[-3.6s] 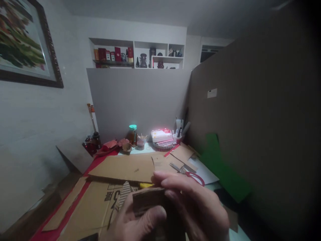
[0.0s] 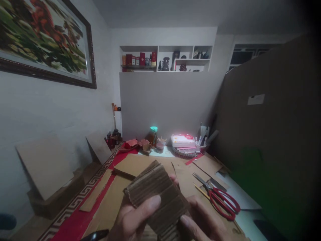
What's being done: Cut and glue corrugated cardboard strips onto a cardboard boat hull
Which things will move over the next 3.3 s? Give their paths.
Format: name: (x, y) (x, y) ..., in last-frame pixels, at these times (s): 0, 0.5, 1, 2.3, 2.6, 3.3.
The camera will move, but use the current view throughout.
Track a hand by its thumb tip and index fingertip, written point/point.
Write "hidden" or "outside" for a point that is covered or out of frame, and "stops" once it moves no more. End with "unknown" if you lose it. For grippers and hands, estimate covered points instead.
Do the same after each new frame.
corrugated cardboard strip: (158, 201) (164, 210) (157, 223) (160, 206) (164, 207) (170, 209)
left hand: (155, 194)/(159, 173) (143, 182)/(144, 167) (141, 185)/(145, 176) unknown

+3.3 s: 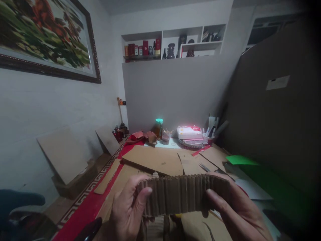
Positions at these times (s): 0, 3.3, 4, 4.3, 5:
corrugated cardboard strip: (176, 194) (176, 210) (167, 210) (169, 211) (180, 219)
red-handled scissors: (211, 171) (218, 177) (244, 187) (251, 222) (219, 204)
left hand: (149, 186)/(151, 182) (168, 187)/(176, 180) (166, 184)/(175, 190) (166, 183)/(176, 181) (183, 196)/(190, 188)
right hand: (209, 189)/(201, 179) (221, 185)/(223, 181) (235, 190)/(226, 176) (236, 235)/(220, 205) (195, 197)/(200, 186)

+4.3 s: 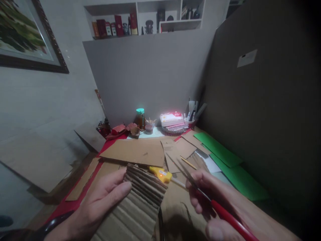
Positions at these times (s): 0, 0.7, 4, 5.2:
corrugated cardboard strip: (134, 211) (144, 219) (149, 234) (131, 216)
red-handled scissors: (213, 204) (184, 193) (192, 229) (172, 195)
left hand: (132, 180)/(147, 174) (150, 191)/(161, 179) (154, 209)/(168, 205) (151, 185)/(159, 184)
right hand: (198, 222)/(189, 190) (161, 190)/(168, 176) outside (151, 199)/(168, 199)

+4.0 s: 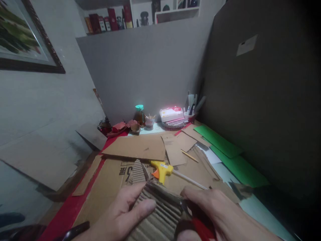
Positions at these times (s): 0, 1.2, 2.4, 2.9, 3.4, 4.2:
corrugated cardboard strip: (153, 221) (135, 206) (131, 206) (121, 166) (130, 167) (131, 210)
red-handled scissors: (193, 216) (174, 186) (208, 203) (172, 177) (174, 160) (177, 176)
left hand: (157, 198)/(170, 194) (153, 177)/(161, 176) (140, 166)/(149, 164) (105, 137)/(113, 139) (108, 152)/(109, 150) (139, 194)/(148, 188)
right hand: (181, 240)/(189, 229) (154, 190)/(170, 190) (188, 217)/(205, 223) (150, 184)/(150, 167) (151, 161)/(157, 149) (151, 195)/(158, 160)

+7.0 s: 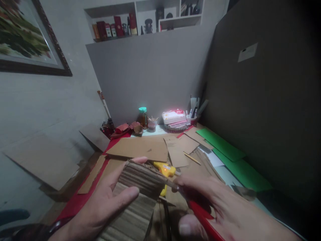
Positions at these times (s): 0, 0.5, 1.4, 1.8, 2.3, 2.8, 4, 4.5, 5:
corrugated cardboard strip: (134, 204) (133, 204) (139, 208) (143, 213) (147, 216) (147, 215) (142, 201) (144, 193) (134, 178)
red-handled scissors: (191, 201) (191, 201) (189, 202) (188, 203) (187, 206) (186, 202) (182, 162) (176, 152) (169, 165)
left hand: (142, 182)/(144, 159) (139, 183)/(145, 164) (147, 188)/(156, 171) (150, 191)/(158, 173) (156, 197)/(166, 175) (158, 202)/(168, 178) (150, 173)/(156, 160) (151, 172)/(155, 162) (136, 158)/(133, 143)
right hand: (175, 225)/(176, 211) (176, 217)/(184, 215) (173, 216)/(181, 215) (172, 217)/(180, 217) (169, 221)/(179, 211) (168, 219)/(180, 206) (159, 166)/(170, 155) (159, 144)/(165, 141) unknown

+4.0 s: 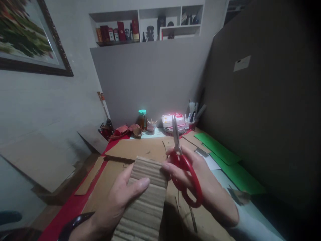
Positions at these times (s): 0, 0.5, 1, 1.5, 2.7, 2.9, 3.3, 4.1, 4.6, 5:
corrugated cardboard strip: (143, 201) (144, 193) (134, 178) (131, 176) (141, 183) (146, 189) (146, 190) (141, 192) (142, 185) (140, 182)
red-handled scissors: (182, 164) (176, 154) (169, 166) (161, 178) (172, 166) (172, 167) (175, 165) (171, 167) (178, 170) (165, 177)
left hand: (151, 173)/(156, 161) (152, 173)/(155, 164) (137, 159)/(134, 144) (131, 154)/(125, 141) (142, 165)/(134, 150) (150, 171)/(139, 155) (139, 165)/(132, 146) (132, 160)/(135, 153) (128, 157)/(127, 150) (139, 162)/(142, 167)
right hand: (159, 166)/(170, 157) (160, 146)/(166, 144) unknown

